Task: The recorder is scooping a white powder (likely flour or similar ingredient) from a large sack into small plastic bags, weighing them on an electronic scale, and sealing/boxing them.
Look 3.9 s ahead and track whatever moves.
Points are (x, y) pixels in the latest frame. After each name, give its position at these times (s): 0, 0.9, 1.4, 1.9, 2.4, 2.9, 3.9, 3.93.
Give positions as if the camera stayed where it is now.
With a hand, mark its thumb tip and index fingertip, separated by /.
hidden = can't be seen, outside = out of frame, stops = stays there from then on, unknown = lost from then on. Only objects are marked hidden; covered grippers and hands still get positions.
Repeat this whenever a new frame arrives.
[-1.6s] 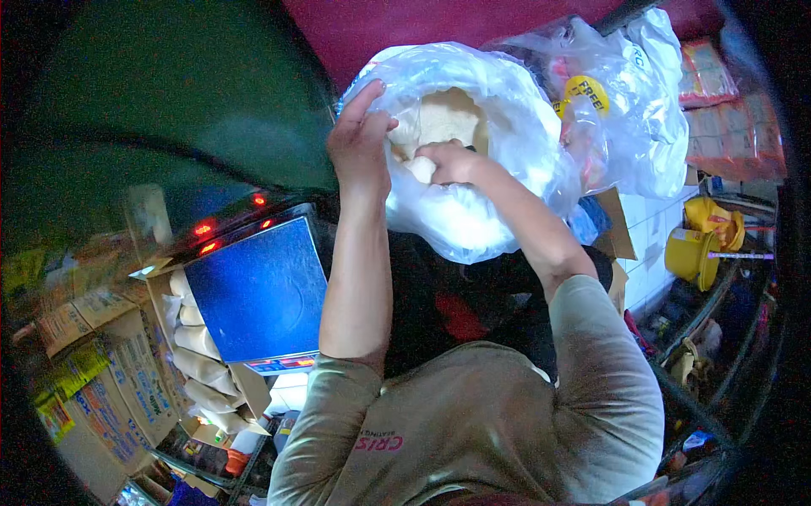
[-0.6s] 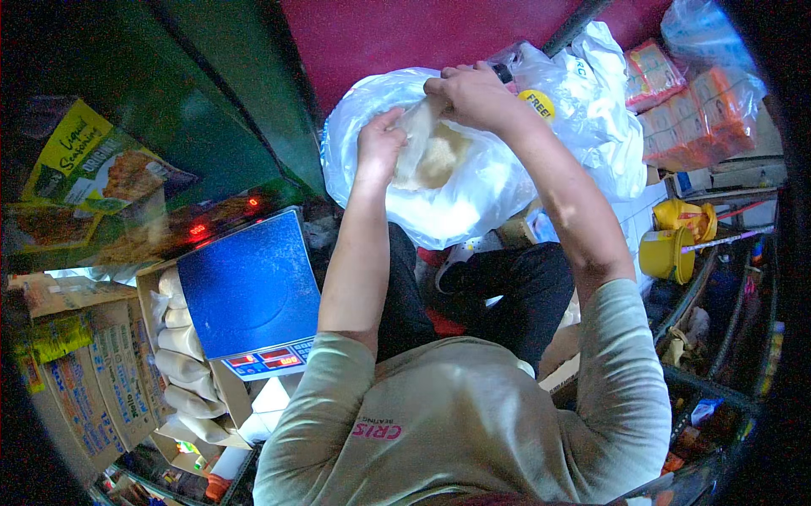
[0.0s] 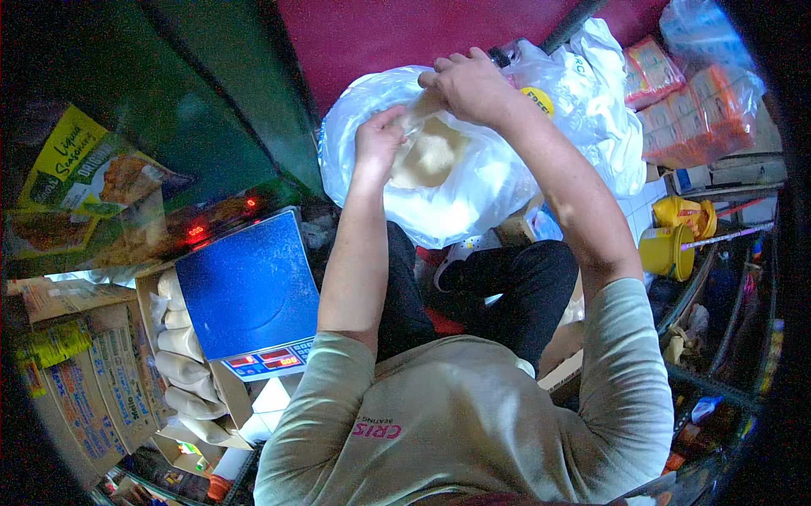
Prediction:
clear cut-bottle scoop with black cap: (489, 62) (450, 135) (462, 142) stops
small clear plastic bag for powder: (412, 137) (407, 132) (408, 142) (409, 156) (426, 157) (428, 149) (210, 289) (200, 298)
left hand: (400, 130)/(402, 109) (394, 128)/(392, 102) (396, 129)/(393, 101) (399, 134)/(390, 133) (406, 128)/(404, 128) (406, 126)/(406, 122) (152, 245)/(156, 233) (153, 257)/(155, 247)
right hand: (443, 99)/(426, 80) (463, 147)/(471, 115) (411, 147)/(408, 141) (428, 161)/(420, 159) (443, 158)/(439, 159) (451, 144)/(447, 138) (539, 188)/(539, 167) (540, 191)/(540, 170)

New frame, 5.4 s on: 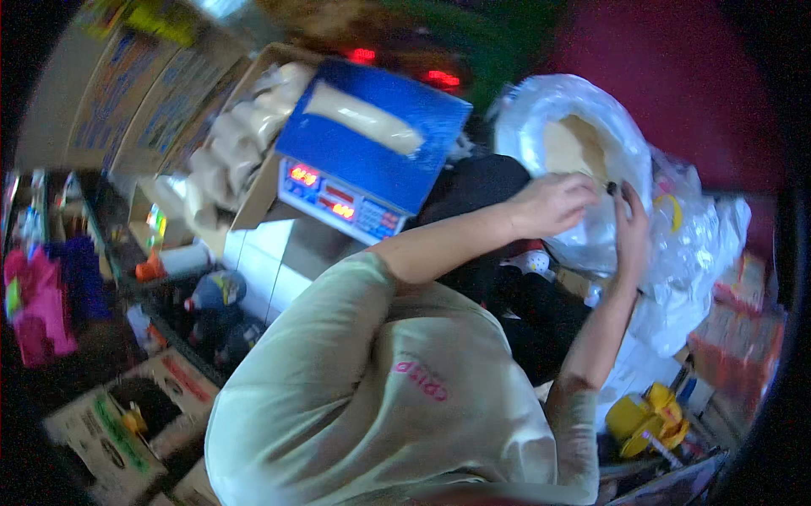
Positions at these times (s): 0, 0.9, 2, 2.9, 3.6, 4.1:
clear cut-bottle scoop with black cap: (610, 188) (575, 180) (450, 147) (449, 142) (537, 126) (588, 183)
left hand: (579, 216)/(591, 202) (576, 184)/(583, 171) (363, 130)/(359, 108) (328, 128)/(316, 114) (259, 146)/(251, 138) (423, 143)/(416, 119)
right hand: (617, 199)/(624, 183) (622, 205)/(635, 183) (459, 167)/(464, 137) (455, 159)/(464, 127) (540, 156)/(554, 125) (577, 190)/(602, 171)

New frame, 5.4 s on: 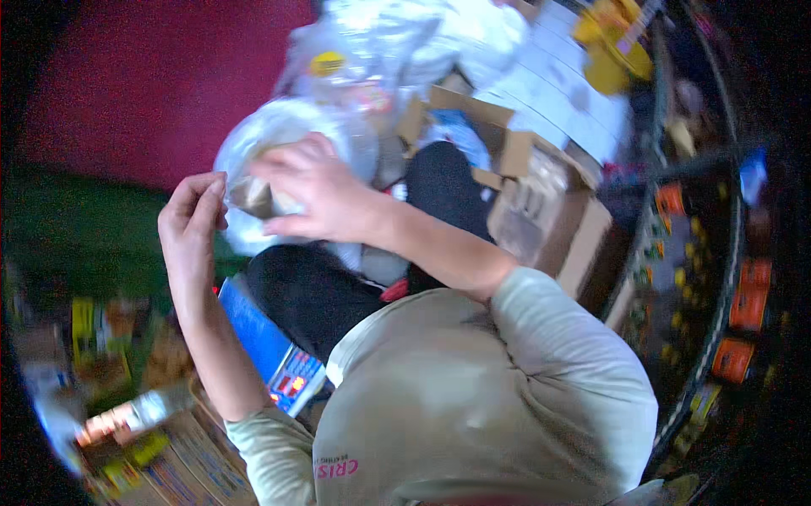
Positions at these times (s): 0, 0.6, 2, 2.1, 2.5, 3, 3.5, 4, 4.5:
small clear plastic bag for powder: (251, 194) (541, 177) hidden hidden hidden hidden hidden hidden hidden
small clear plastic bag for powder: hidden hidden hidden hidden hidden (461, 117) (330, 146) (309, 156) (314, 140)
left hand: (218, 181)/(224, 179) (529, 143)/(532, 129) (247, 194)/(243, 186) (249, 195)/(246, 187) (266, 206)/(265, 200) (293, 173)/(295, 166) (288, 167)/(312, 151) (279, 177)/(293, 166) (297, 167)/(310, 169)
right hand: (279, 222)/(265, 171) (556, 163)/(558, 160) (480, 145)/(482, 140) (461, 148)/(466, 146) (472, 163)/(479, 168) (464, 104)/(461, 108) (335, 115)/(333, 123) (328, 120)/(322, 127) (346, 116)/(335, 118)

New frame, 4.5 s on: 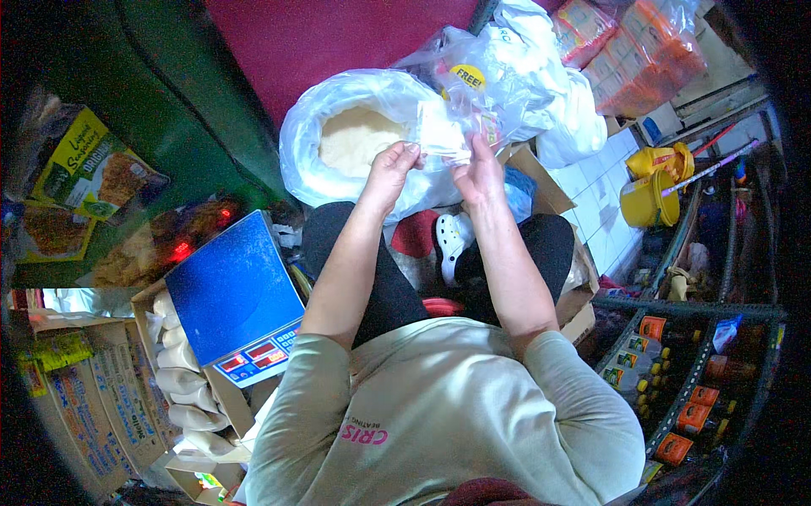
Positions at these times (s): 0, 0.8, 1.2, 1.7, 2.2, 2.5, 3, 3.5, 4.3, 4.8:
clear cut-bottle scoop with black cap: (401, 150) (401, 150) (401, 150) (401, 150) (384, 153) (386, 148) (367, 127) (348, 170) (373, 156) (370, 111)
small clear plastic bag for powder: (442, 134) (422, 197) (412, 210) (431, 203) (292, 101) (280, 110) (280, 105) (290, 104) (316, 124) (343, 129)
left hand: (417, 147)/(424, 156) (432, 195)/(417, 190) (403, 199)/(392, 197) (419, 214)/(425, 207) (282, 119)/(281, 107) (272, 126)/(272, 112) (276, 120)/(274, 106) (284, 118)/(285, 101) (307, 122)/(313, 111) (334, 132)/(340, 117)
right hand: (479, 134)/(466, 128) (427, 190)/(427, 187) (423, 203)/(430, 203) (440, 190)/(443, 181) (390, 158)/(390, 154) (398, 146)/(398, 141) (374, 130)/(373, 122) (355, 162)/(351, 157) (393, 163)/(388, 139) (384, 118)/(392, 95)

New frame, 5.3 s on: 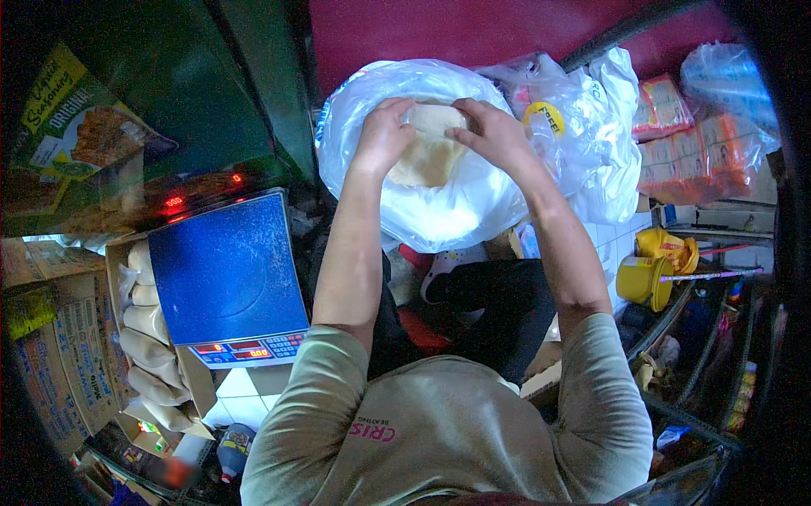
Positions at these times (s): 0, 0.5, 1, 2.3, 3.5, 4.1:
clear cut-bottle scoop with black cap: (437, 121) (461, 109) (498, 63) (423, 148) (507, 73) (469, 91)
small clear plastic bag for powder: (408, 133) (419, 134) (417, 130) (381, 136) (409, 127) (409, 119)
left hand: (406, 127)/(408, 100) (407, 123)/(412, 98) (410, 118)/(414, 96) (361, 120)/(368, 108) (399, 116)/(401, 93) (397, 115)/(401, 95)
right hand: (452, 133)/(459, 107) (453, 110)/(449, 93) (448, 90)/(432, 77) (441, 166)/(430, 135) (450, 94)/(436, 73) (469, 100)/(462, 72)

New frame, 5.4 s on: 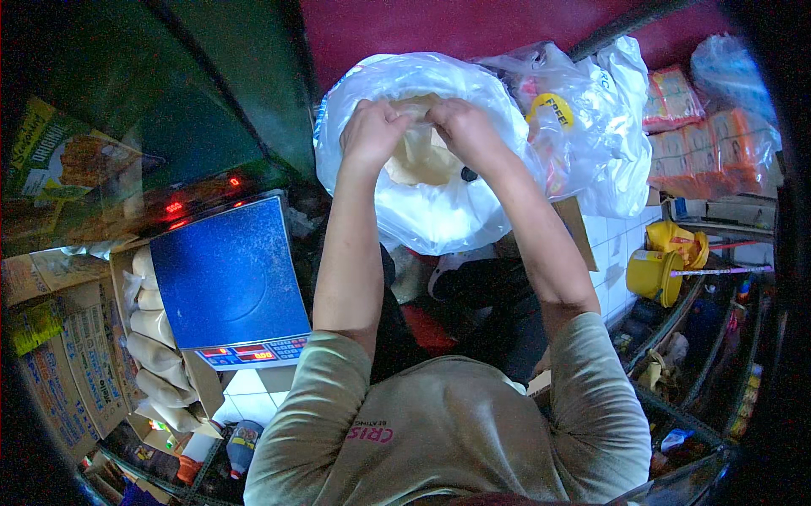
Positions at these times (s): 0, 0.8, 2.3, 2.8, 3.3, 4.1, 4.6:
small clear plastic bag for powder: (417, 133) (416, 136) (202, 278) (213, 283) (215, 286) (259, 251) (616, 323)
left hand: (409, 121)/(392, 122) (405, 115)/(392, 122) (236, 248)/(227, 253) (292, 249)/(272, 245) (280, 269)/(251, 262) (195, 254)/(197, 229) (617, 319)/(621, 311)
right hand: (440, 124)/(433, 120) (438, 138)/(432, 133) (540, 211)/(542, 195) (538, 214)/(539, 198) (483, 170)/(486, 139) (536, 294)/(558, 247) (618, 326)/(618, 317)

